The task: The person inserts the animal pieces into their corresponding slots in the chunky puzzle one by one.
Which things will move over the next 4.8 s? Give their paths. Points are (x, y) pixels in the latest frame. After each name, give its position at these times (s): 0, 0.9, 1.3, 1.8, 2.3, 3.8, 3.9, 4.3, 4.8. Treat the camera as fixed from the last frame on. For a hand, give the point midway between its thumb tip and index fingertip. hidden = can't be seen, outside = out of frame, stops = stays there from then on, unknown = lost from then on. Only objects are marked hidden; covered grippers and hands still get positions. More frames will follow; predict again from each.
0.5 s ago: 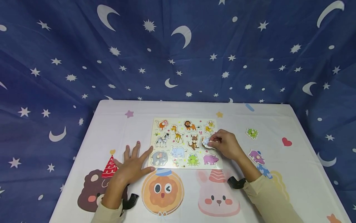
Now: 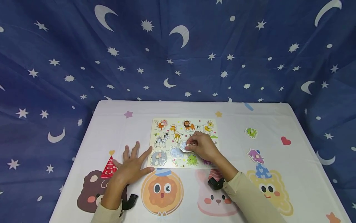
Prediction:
light blue animal puzzle piece: (185, 147) (175, 151) stops
green frog puzzle piece: (251, 133) (251, 133) (251, 133) (251, 133) (251, 133) (250, 134) (249, 134) (249, 136) (235, 136)
right hand: (186, 148) (174, 152) (175, 153) (176, 152) (201, 141) (249, 132) (249, 133) (248, 135) (234, 136)

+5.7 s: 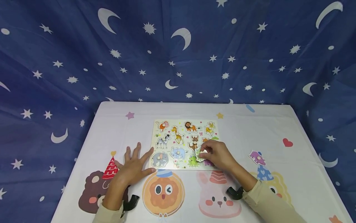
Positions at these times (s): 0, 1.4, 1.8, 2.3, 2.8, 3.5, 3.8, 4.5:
green frog puzzle piece: (200, 155) (193, 161) stops
right hand: (200, 155) (192, 162) (191, 162) (195, 162) (223, 150) (253, 152) (257, 157) (256, 157)

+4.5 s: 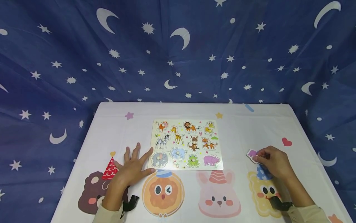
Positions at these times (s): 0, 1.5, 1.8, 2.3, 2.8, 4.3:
purple hippo puzzle piece: (254, 156) (211, 161) stops
right hand: (255, 157) (213, 162) (209, 162) (210, 162) (210, 162) (216, 158)

